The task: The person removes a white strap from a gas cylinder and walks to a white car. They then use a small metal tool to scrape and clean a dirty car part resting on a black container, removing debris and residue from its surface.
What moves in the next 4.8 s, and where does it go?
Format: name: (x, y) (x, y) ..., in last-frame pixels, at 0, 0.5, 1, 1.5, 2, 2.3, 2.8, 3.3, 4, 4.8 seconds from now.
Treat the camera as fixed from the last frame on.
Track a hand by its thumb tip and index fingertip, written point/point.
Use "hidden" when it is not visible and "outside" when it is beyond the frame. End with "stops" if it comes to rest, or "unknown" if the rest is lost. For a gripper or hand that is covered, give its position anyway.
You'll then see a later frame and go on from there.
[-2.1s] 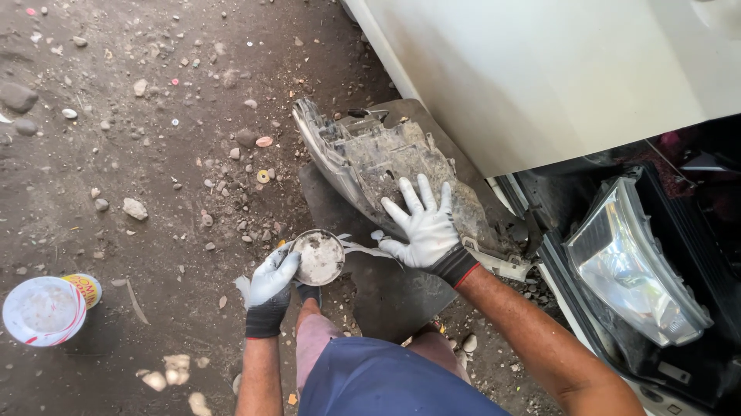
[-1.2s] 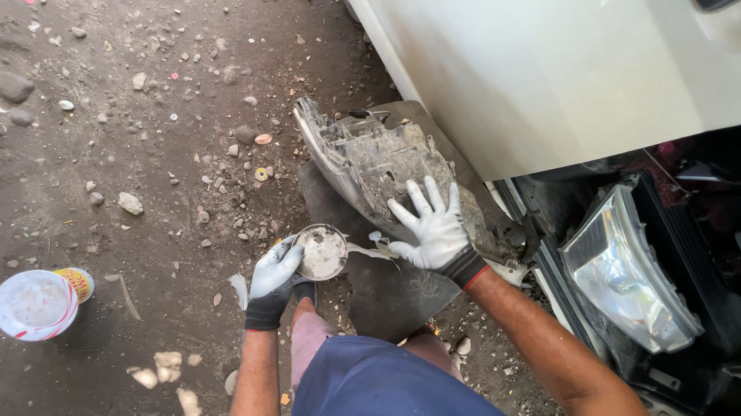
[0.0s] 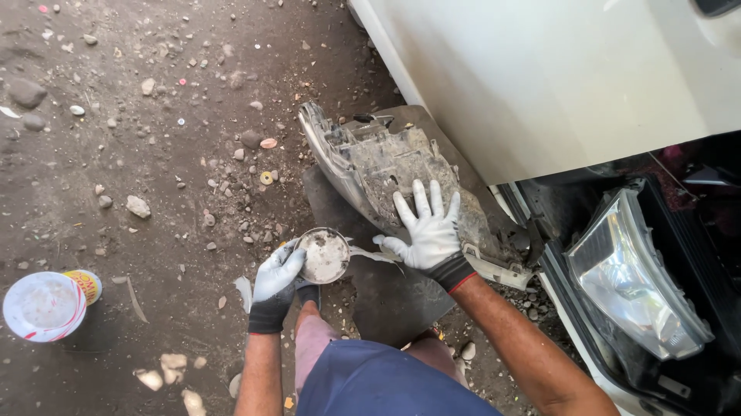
right hand: (381, 242)/(400, 192) (379, 230)/(392, 181) (372, 231)/(381, 179) (370, 231)/(381, 178) (376, 244)/(381, 190) (378, 254)/(380, 201) (377, 249)/(384, 198) (389, 257)/(387, 207) (388, 262)/(391, 210) (395, 269)/(407, 217)

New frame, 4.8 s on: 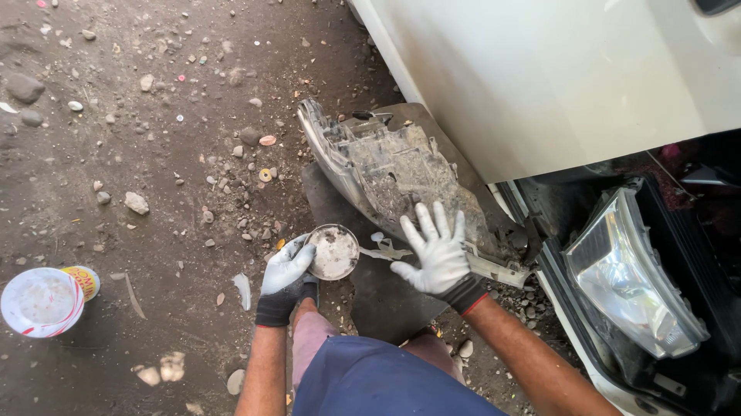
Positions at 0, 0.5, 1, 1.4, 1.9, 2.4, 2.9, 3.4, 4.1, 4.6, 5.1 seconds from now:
round metal tin of white powder: (332, 252) (336, 249) (333, 252) (336, 248) (356, 237) (361, 242) (370, 272) (437, 292) (590, 255) (600, 145) (604, 148)
left hand: (310, 248)/(310, 236) (313, 245)/(316, 232) (309, 248)/(311, 235) (317, 243)/(320, 233) (347, 232)/(349, 225) (348, 231)/(350, 224) (356, 256)/(362, 254) (404, 276)/(397, 265) (403, 244)/(387, 239) (403, 272)/(394, 264) (532, 272)/(517, 262)
right hand: (394, 266)/(407, 215) (389, 254)/(404, 204) (377, 265)/(385, 216) (375, 263)/(384, 218) (356, 236)/(378, 205) (367, 259)/(390, 222) (402, 290)/(410, 274) (457, 298)/(450, 300) (615, 267)/(604, 269) (618, 150)/(606, 158) (620, 255)/(597, 238)

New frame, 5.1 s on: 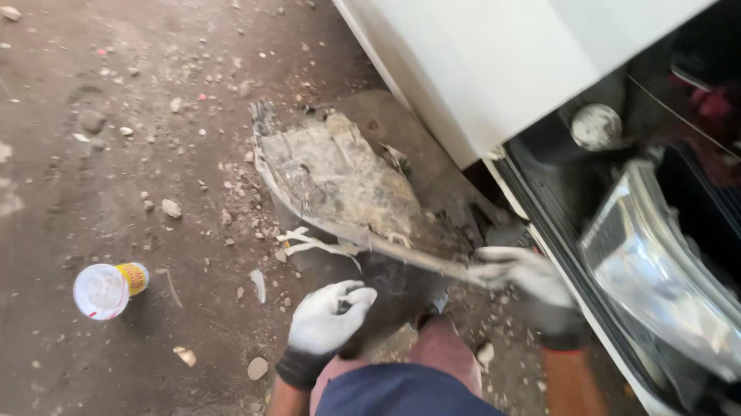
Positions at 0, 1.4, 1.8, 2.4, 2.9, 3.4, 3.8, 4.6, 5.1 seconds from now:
small thin pointed tool: hidden (252, 216) (254, 221) (255, 219) (255, 219) (253, 217) (254, 214) (255, 229) (267, 230)
left hand: (366, 297)/(363, 285) (239, 378)/(246, 378) (246, 366)/(255, 363) (243, 377)/(252, 376) (244, 363)/(250, 365) stops
right hand: (509, 270)/(486, 250) (253, 219)/(285, 221) (257, 221)/(286, 224) (259, 220)/(287, 221) (257, 221)/(284, 223) (258, 217)/(281, 219) (257, 215)/(281, 216) (258, 228)/(281, 227) (267, 231)/(292, 231)

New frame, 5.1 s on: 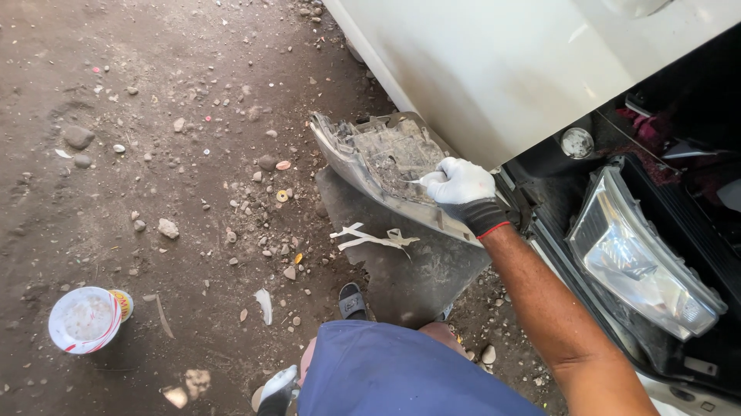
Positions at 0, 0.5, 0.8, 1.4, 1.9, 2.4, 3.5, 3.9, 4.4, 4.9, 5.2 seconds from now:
left hand: (296, 362)/(300, 364) (296, 362)/(299, 368) (295, 364)/(298, 368) (294, 351)/(297, 354) (354, 184)/(345, 157) (362, 172)/(358, 147) (364, 181)/(357, 149) (363, 181)/(356, 150) stops

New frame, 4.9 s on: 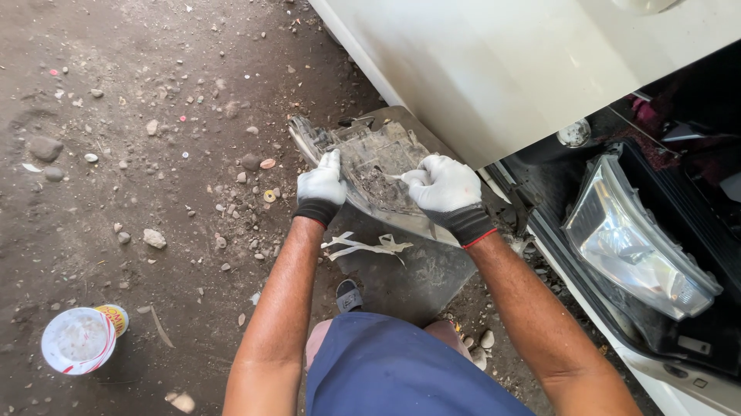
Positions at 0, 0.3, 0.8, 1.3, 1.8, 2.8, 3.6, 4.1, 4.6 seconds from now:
small thin pointed tool: (397, 176) (398, 175) (393, 184) (393, 188) (397, 186) (399, 195) (406, 192) stops
right hand: (409, 178)/(420, 181) (409, 176)/(419, 180) (402, 184)/(414, 187) (404, 187)/(416, 190) (409, 187)/(419, 191) (408, 192)/(420, 195) (416, 193)/(429, 195) stops

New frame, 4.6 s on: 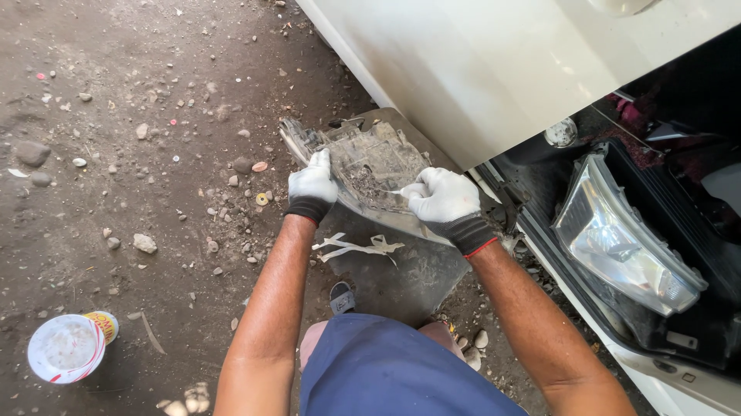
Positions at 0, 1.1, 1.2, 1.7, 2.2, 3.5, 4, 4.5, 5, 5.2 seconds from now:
small thin pointed tool: (397, 192) (396, 190) (392, 189) (389, 186) (387, 183) (383, 191) (380, 189) (374, 181) (371, 177) (370, 176)
right hand: (408, 191)/(420, 193) (406, 189)/(419, 192) (403, 188)/(416, 191) (399, 185)/(412, 190) (398, 182)/(409, 183) (393, 187)/(406, 188) (388, 187)/(401, 189) (386, 179)/(398, 180) (379, 175)/(396, 178) (377, 174)/(394, 176)

